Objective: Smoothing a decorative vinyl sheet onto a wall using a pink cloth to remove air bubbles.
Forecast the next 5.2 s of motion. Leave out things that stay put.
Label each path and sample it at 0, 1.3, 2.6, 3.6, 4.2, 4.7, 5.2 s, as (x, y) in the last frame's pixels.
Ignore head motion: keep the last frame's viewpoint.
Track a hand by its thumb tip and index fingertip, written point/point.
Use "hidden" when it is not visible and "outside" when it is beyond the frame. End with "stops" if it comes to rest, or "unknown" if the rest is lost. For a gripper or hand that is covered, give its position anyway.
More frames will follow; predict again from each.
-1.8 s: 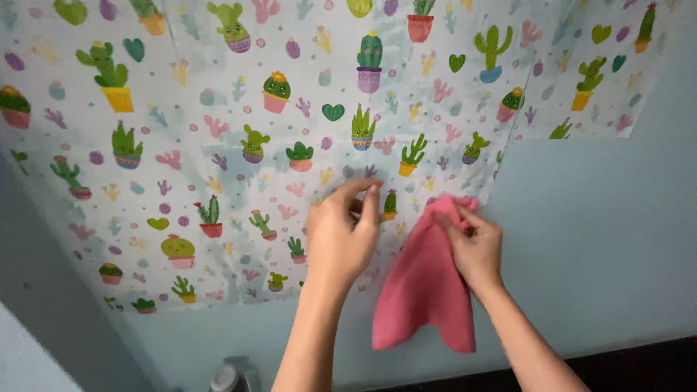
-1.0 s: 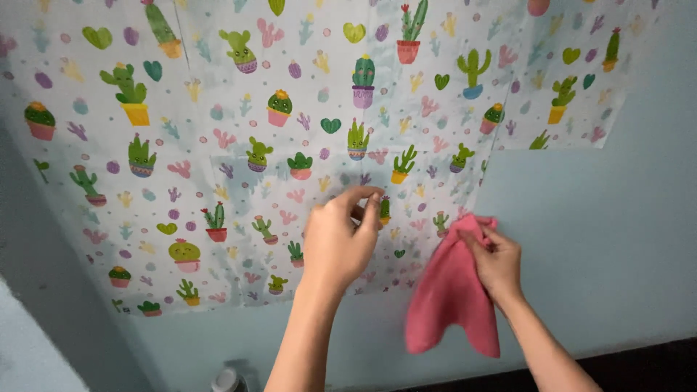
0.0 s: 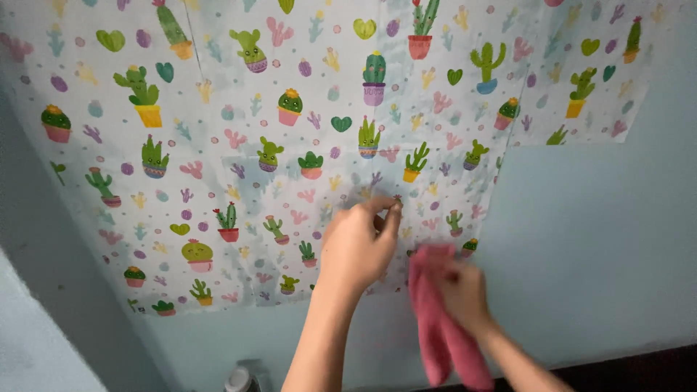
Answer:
pink cloth: (438, 318) (376, 320) (415, 363) (422, 351) (426, 309) (455, 256) (448, 336)
left hand: (393, 212)/(398, 212) (338, 203)/(347, 204) (366, 202)/(368, 202) (378, 209)/(380, 209) (375, 212)/(379, 214) (377, 204)/(382, 205) (377, 207)/(381, 208)
right hand: (430, 263)/(429, 267) (372, 262)/(374, 276) (392, 311)/(378, 301) (414, 303)/(406, 306) (434, 261)/(438, 270) (488, 215)/(487, 228) (448, 293)/(439, 282)

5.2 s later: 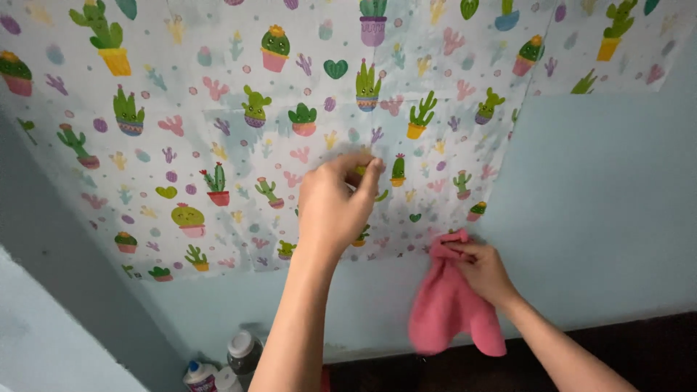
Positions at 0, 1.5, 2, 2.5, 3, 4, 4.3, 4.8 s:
pink cloth: (450, 301) (453, 307) (471, 270) (576, 218) (564, 199) (524, 228) (552, 221) (586, 249)
left hand: (376, 164)/(380, 166) (466, 262)/(451, 253) (461, 202)/(473, 208) (454, 185)/(462, 196) (449, 201)/(445, 207) (443, 207)/(442, 210) (443, 210)/(442, 213) (440, 211)/(437, 217)
right hand: (450, 258)/(442, 247) (450, 248)/(441, 227) (475, 206)/(478, 195) (537, 184)/(520, 159) (594, 164)/(590, 138) (539, 171)/(531, 151) (580, 158)/(575, 141) (583, 180)/(580, 164)

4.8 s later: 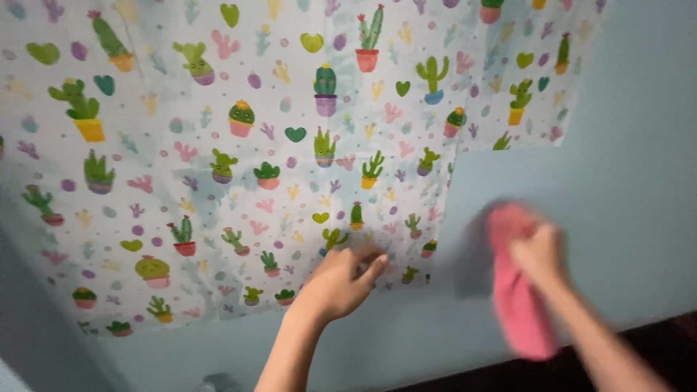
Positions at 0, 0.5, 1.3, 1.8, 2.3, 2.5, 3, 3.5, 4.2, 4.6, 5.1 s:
pink cloth: (516, 283) (462, 289) (489, 281) (541, 202) (486, 296) (483, 328) (503, 235) (487, 283) (451, 359) (428, 365) (392, 376)
left hand: (386, 258)/(386, 262) (388, 244)/(403, 245) (399, 249)/(407, 239) (410, 255)/(416, 247) (398, 260)/(422, 237) (408, 265)/(421, 238) (410, 258)/(411, 222) (404, 266)/(409, 216) (402, 294)/(409, 269) (378, 313)/(380, 290) (384, 359)/(340, 355)
right hand: (508, 224)/(505, 209) (481, 256)/(484, 232) (515, 240)/(515, 227) (567, 151)/(581, 123) (510, 266)/(538, 233) (501, 312)/(519, 267) (525, 188)/(564, 147) (512, 257)/(545, 219) (453, 334)/(431, 298) (427, 333)/(416, 303) (404, 350)/(410, 351)

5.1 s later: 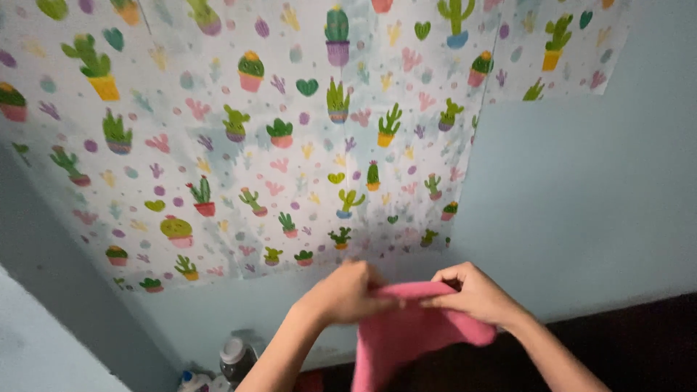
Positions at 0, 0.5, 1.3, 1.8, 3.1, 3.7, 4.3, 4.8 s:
pink cloth: (412, 324) (427, 387) (374, 387) outside outside outside outside outside
left hand: (404, 308)/(361, 303) (360, 390)/outside outside outside outside outside outside outside
right hand: (424, 303)/(429, 304) (429, 331)/(452, 320) (442, 386)/(454, 382) outside outside/(385, 381) (365, 376)/outside outside/(402, 367) outside/(418, 367)

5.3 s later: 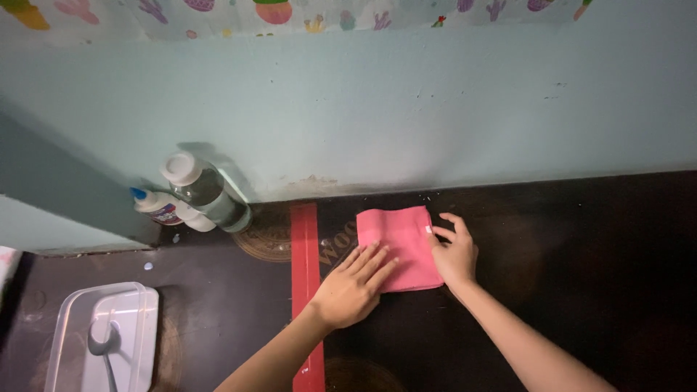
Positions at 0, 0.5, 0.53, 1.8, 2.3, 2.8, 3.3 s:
pink cloth: (400, 249) (395, 247) (395, 248) (392, 278) stops
left hand: (379, 292)/(397, 259) (382, 293)/(394, 276) (382, 293)/(394, 276) (351, 262)/(344, 219) (176, 342)/(161, 340) outside outside/(173, 382)
right hand: (428, 231)/(437, 217) (429, 234)/(438, 206) (430, 234)/(440, 205) (378, 233)/(375, 204) (338, 246)/(349, 257) (308, 340)/(293, 286) (306, 384)/(288, 301)

